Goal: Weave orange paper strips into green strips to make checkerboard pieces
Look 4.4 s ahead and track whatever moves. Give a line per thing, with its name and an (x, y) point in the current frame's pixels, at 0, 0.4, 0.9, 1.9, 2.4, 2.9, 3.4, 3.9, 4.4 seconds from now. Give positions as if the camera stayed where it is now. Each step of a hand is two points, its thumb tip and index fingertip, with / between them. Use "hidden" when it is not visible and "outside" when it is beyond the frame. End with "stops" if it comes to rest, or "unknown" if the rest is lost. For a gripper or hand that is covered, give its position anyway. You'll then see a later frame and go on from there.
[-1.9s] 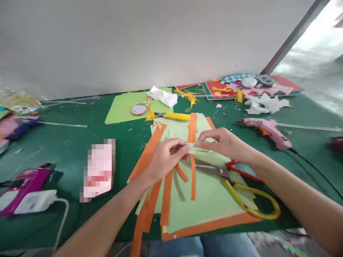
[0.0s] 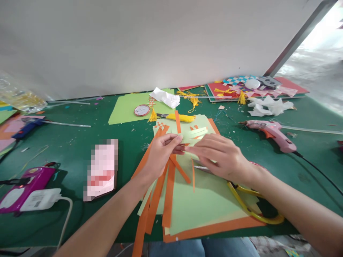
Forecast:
green and orange woven paper strips: (186, 139) (190, 136) (194, 138) (200, 151) (200, 149) (202, 153) (201, 152) stops
left hand: (184, 137)/(184, 141) (184, 136)/(183, 141) (188, 138)/(187, 143) (197, 148)/(194, 155) (194, 144)/(190, 152) (197, 148)/(192, 156) (197, 148)/(191, 157) (199, 151)/(194, 160) (197, 149)/(191, 157)
right hand: (201, 154)/(187, 154) (214, 123)/(208, 122) (214, 127)/(212, 128) (208, 128)/(209, 128) (205, 138)/(200, 128) (203, 136)/(201, 128) (203, 133)/(200, 123) (201, 135)/(200, 123) (210, 126)/(208, 115)

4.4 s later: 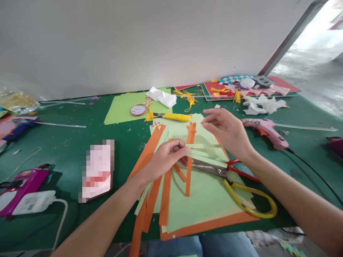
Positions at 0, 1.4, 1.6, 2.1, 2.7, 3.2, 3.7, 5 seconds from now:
green and orange woven paper strips: (195, 152) (182, 131) (181, 130) (181, 130) (182, 130) (183, 130) (183, 132) (186, 139)
left hand: (192, 148)/(187, 156) (177, 133)/(174, 143) (175, 133)/(173, 141) (174, 132)/(173, 140) (176, 132)/(174, 141) (177, 134)/(175, 143) (177, 134)/(175, 143) (180, 137)/(175, 146)
right hand: (205, 125)/(203, 114) (184, 149)/(190, 157) (185, 148)/(192, 155) (186, 146)/(193, 157) (187, 145)/(194, 155) (186, 144)/(193, 155) stops

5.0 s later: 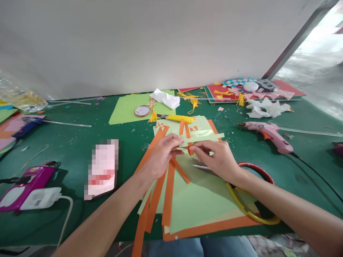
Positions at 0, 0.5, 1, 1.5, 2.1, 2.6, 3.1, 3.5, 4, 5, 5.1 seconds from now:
green and orange woven paper strips: (190, 141) (193, 144) (197, 147) (200, 150) (200, 154) (201, 153) (200, 151) (200, 151) (199, 151) (202, 154) (201, 155)
left hand: (184, 138)/(179, 147) (191, 143)/(187, 151) (194, 146)/(189, 155) (197, 150)/(190, 157) (198, 154)/(191, 158) (199, 153)/(193, 160) (197, 149)/(191, 156) stops
right hand: (192, 147)/(194, 157) (191, 147)/(201, 160) (206, 128)/(206, 133) (196, 141)/(206, 151) (196, 141)/(206, 151) (203, 128)/(207, 142) (196, 142)/(200, 148) (204, 129)/(206, 145) (197, 136)/(202, 147) (201, 132)/(204, 137) (201, 133)/(203, 137)

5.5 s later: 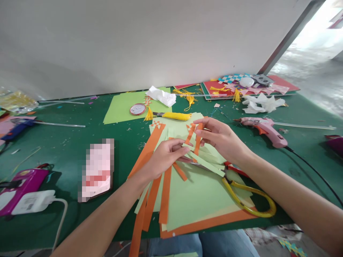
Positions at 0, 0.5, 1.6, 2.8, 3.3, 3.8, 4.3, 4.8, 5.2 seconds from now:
green and orange woven paper strips: (196, 153) (195, 152) (193, 149) (188, 144) (188, 144) (187, 144) (191, 150) (193, 152) (193, 151)
left hand: (195, 148)/(193, 149) (193, 146)/(189, 152) (190, 142)/(190, 148) (185, 138)/(184, 147) (186, 138)/(184, 147) (186, 138)/(185, 146) (190, 143)/(189, 154) (192, 145)/(188, 158) (190, 144)/(188, 158)
right hand: (197, 131)/(195, 125) (196, 138)/(193, 129) (190, 144)/(200, 150) unknown

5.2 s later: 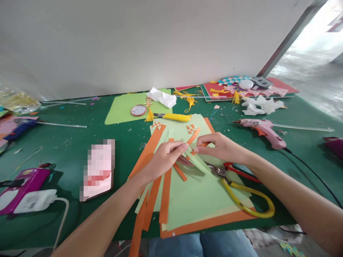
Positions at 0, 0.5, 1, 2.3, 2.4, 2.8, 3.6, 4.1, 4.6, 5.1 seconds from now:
green and orange woven paper strips: (193, 152) (192, 151) (192, 149) (190, 143) stops
left hand: (190, 145)/(188, 158) (191, 145)/(197, 150) (194, 149)/(191, 154) (189, 145)/(185, 149) (190, 146)/(184, 149) (191, 147)/(185, 150) (188, 147)/(189, 143) (191, 149)/(189, 144) (194, 153)/(190, 142) (194, 152)/(191, 139)
right hand: (194, 151)/(203, 155) (192, 147)/(205, 155) (193, 148)/(200, 154) (196, 140)/(197, 147) (195, 143)/(198, 150) (195, 144)/(198, 151) (198, 144)/(194, 147) (197, 145)/(195, 150) (195, 148)/(196, 154) (197, 146)/(200, 154)

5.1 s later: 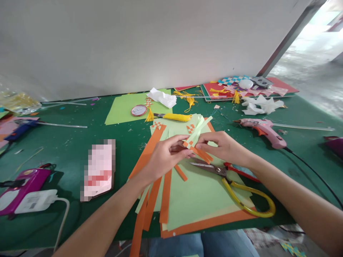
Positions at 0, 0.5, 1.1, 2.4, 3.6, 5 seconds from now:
left hand: (194, 151)/(191, 138) (192, 147)/(190, 138) (193, 151)/(192, 143) (179, 136)/(183, 131) (190, 149)/(190, 140) (187, 144)/(190, 143)
right hand: (197, 146)/(200, 153) (195, 146)/(201, 153) (197, 139)/(194, 140) (198, 159)/(190, 154) (201, 145)/(197, 142) (199, 149)/(194, 142)

